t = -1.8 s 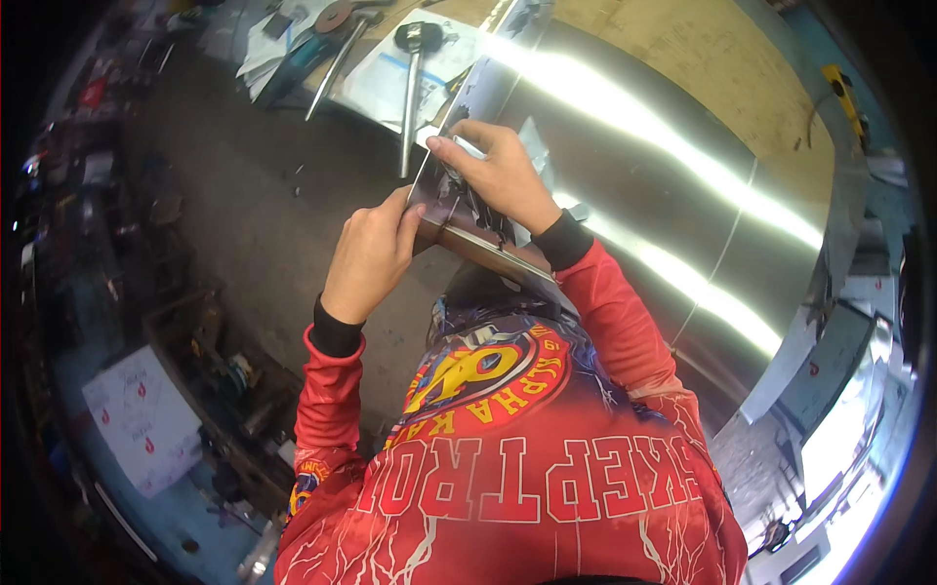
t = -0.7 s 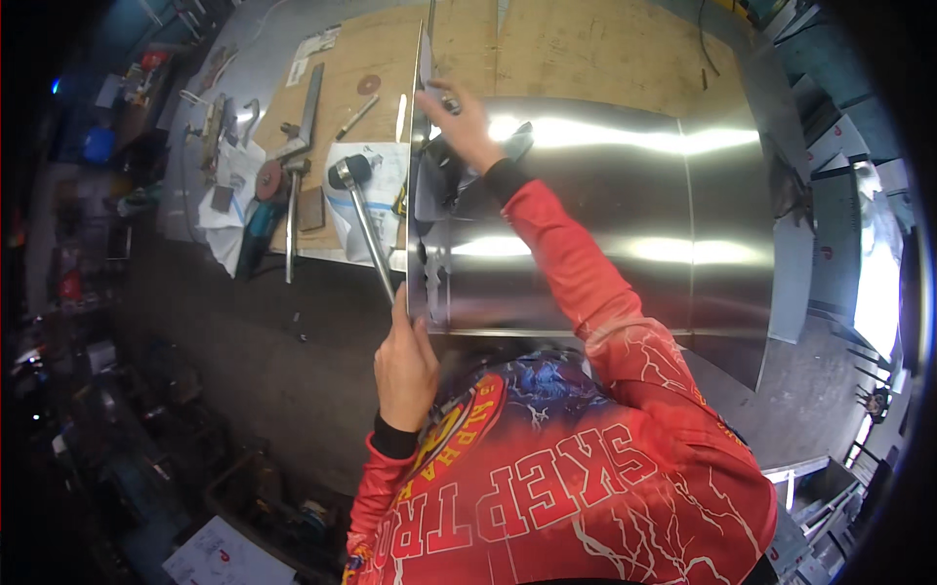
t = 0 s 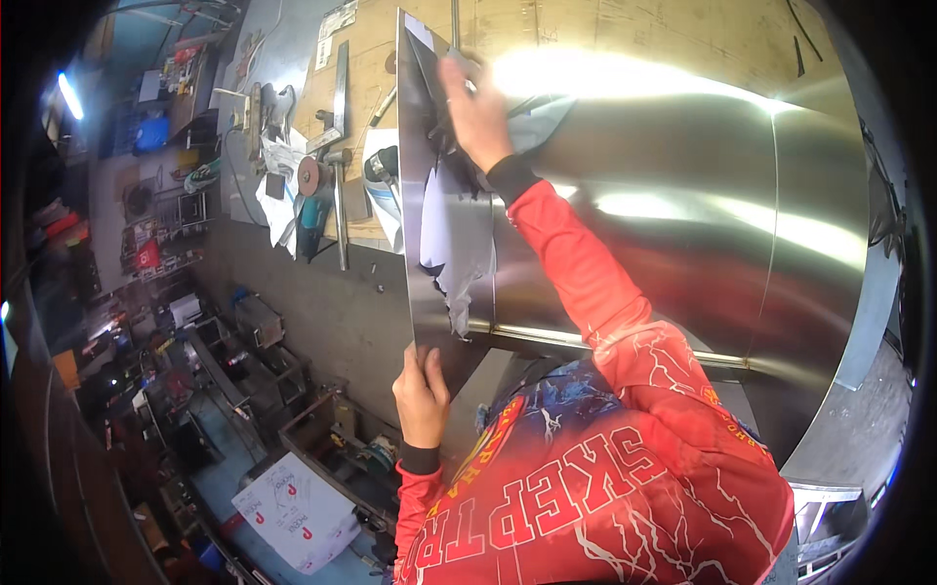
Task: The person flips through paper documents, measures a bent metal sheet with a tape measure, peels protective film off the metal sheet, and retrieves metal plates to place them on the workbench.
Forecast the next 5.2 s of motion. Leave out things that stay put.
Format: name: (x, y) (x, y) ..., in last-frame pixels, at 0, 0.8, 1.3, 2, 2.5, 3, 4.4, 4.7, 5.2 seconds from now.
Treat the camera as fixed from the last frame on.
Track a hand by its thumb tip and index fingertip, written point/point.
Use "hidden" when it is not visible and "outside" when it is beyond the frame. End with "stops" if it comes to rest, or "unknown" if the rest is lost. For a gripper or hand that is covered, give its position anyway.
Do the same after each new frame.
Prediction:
protective plastic film: (466, 175) (575, 166) (856, 378) (615, 72) (603, 188) (601, 480) (750, 552) (758, 538) (833, 510)
left hand: (433, 356)/(424, 343) (439, 357)/(431, 339) (437, 339)/(431, 331) (449, 363)/(436, 344) (447, 344)/(434, 324) (570, 507)/(606, 469) unknown
right hand: (449, 66)/(462, 71) (616, 136)/(623, 141) unknown

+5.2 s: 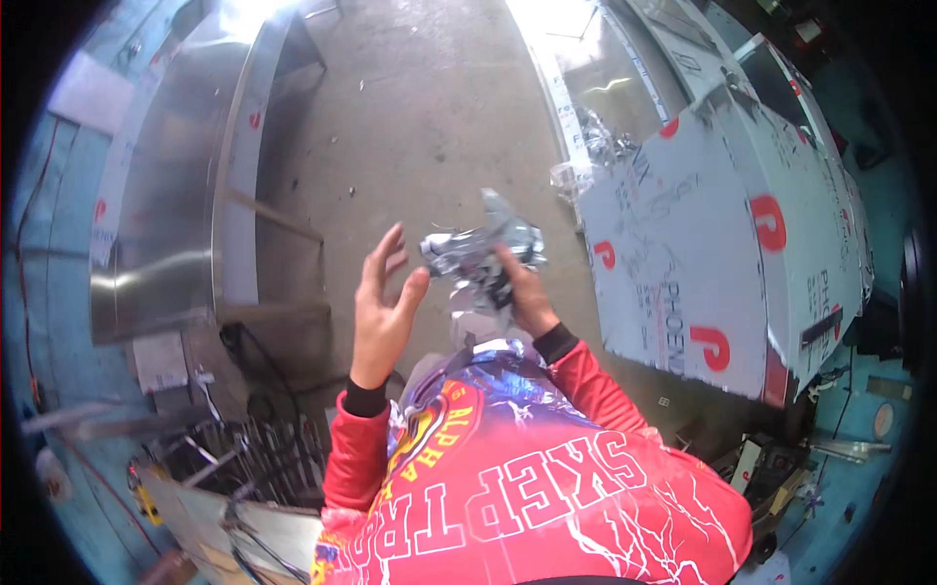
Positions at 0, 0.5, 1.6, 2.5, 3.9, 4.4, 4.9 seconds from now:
protective plastic film: (480, 256) (365, 103) (634, 171) (634, 171) hidden hidden hidden
flat metal plate with handwritten marks: hidden hidden hidden hidden outside (646, 6) outside
left hand: (423, 263)/(398, 226) (369, 119)/(381, 121) (457, 90)/(471, 90) (468, 198)/(477, 198) (471, 63)/(470, 67) (455, 48)/(451, 52) (530, 3)/(530, 12)
right hand: (501, 248)/(487, 252) (370, 127)/(360, 79) (471, 223)/(486, 233) (387, 402)/(397, 402) (663, 15)/(672, 17) (672, 23)/(691, 30) outside/(656, 9)

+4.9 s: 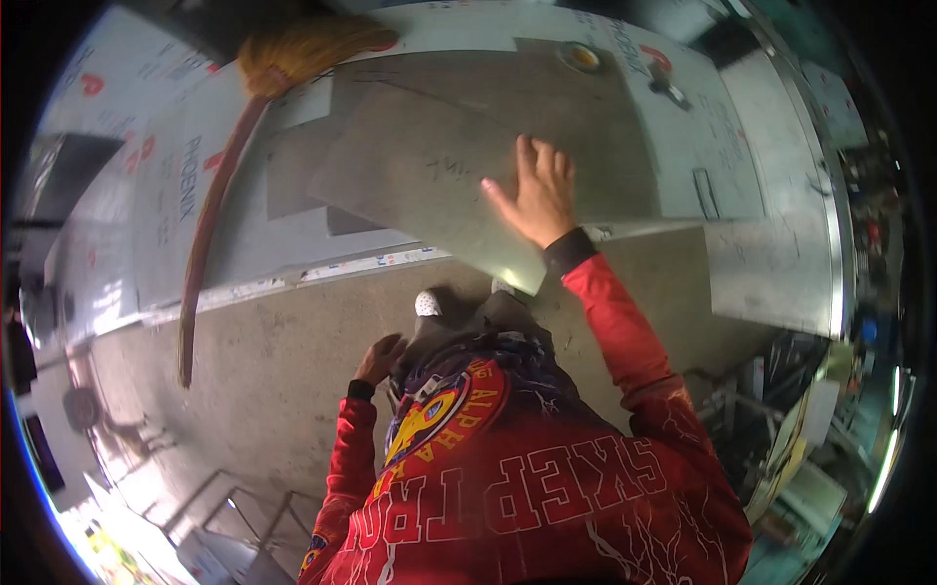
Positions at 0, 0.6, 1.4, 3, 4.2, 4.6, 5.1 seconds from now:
flat metal plate with handwritten marks: (432, 183) (390, 211) (309, 225) (313, 213) (688, 428) (724, 409) (778, 362)
flat rectangular metal plate: hidden (589, 197) (589, 197) (653, 193) (704, 502) (712, 505) (780, 439)
left hand: (406, 348)/(402, 337) (357, 302)/(371, 304) (263, 334)/(275, 330) (321, 304)/(335, 284) (675, 401)/(641, 406) (727, 393)/(719, 385) (778, 348)/(771, 345)
right hand: (489, 182)/(527, 138) (629, 203)/(651, 189) (613, 236)/(609, 230) (699, 257)/(696, 239) (662, 504)/(662, 499) (667, 513)/(665, 510) (744, 461)/(740, 461)

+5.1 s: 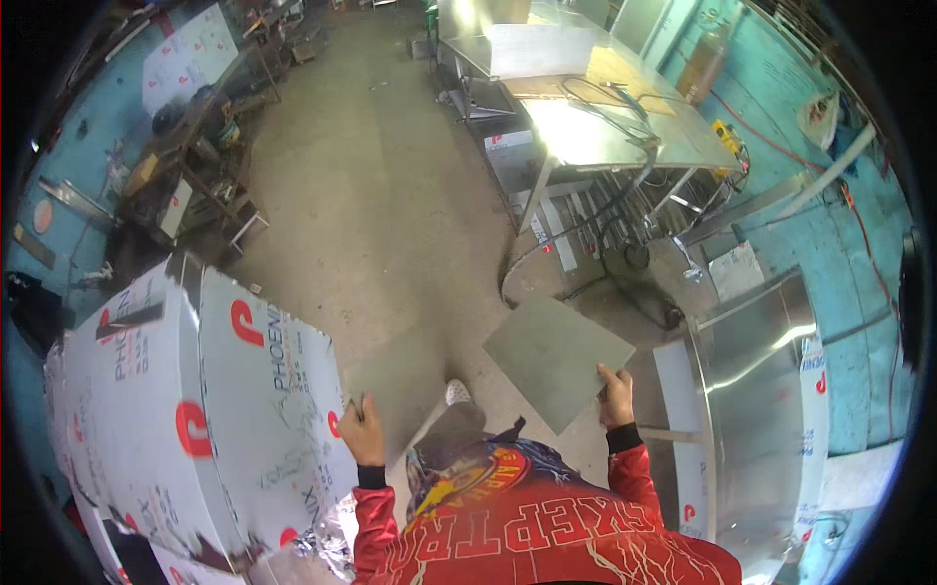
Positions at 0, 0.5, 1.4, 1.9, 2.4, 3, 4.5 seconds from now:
flat metal plate with handwritten marks: (395, 383) (362, 199) (330, 157) (328, 64) (366, 16) (454, 14) (495, 33)
flat rectangular metal plate: (556, 358) (523, 215) (395, 48) (389, 23) (431, 4) (453, 21) (480, 14)
left hand: (370, 395)/(368, 409) (341, 213)/(335, 229) (318, 167)/(314, 174) (310, 70)/(306, 77) (353, 11)/(348, 16) (420, 9)/(424, 11) (473, 12)/(477, 15)
right hand: (602, 366)/(602, 366) (544, 212)/(548, 210) (415, 41)/(419, 40) (406, 23)/(410, 24) outside/(447, 1) (446, 25)/(452, 28) (445, 18)/(454, 21)

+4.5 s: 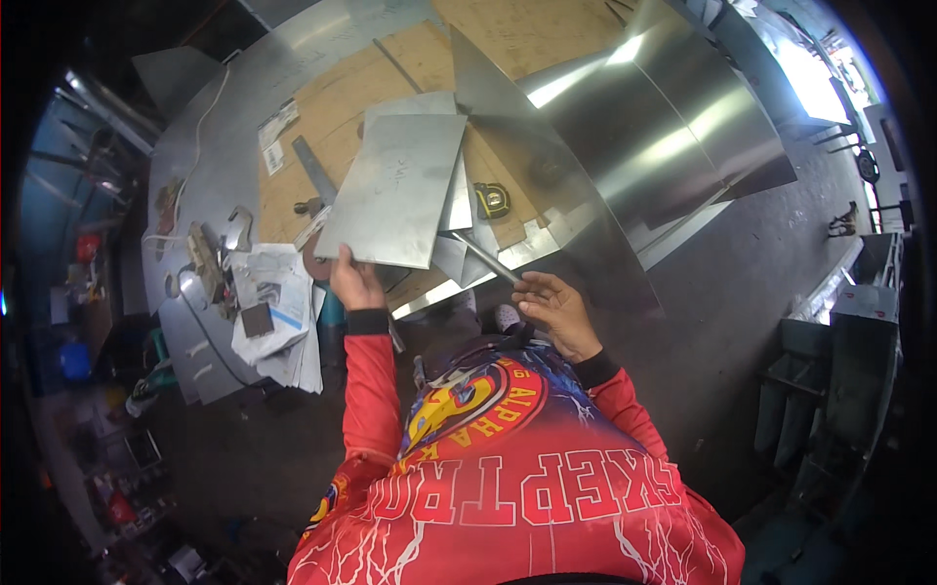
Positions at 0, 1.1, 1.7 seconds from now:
flat metal plate with handwritten marks: (395, 187) (434, 186) (434, 186)
left hand: (344, 244)/(341, 233) (562, 285)/(580, 241) (627, 321)/(636, 230)
right hand: (524, 306)/(523, 278) (706, 312)/(683, 266) (724, 264)/(711, 238)

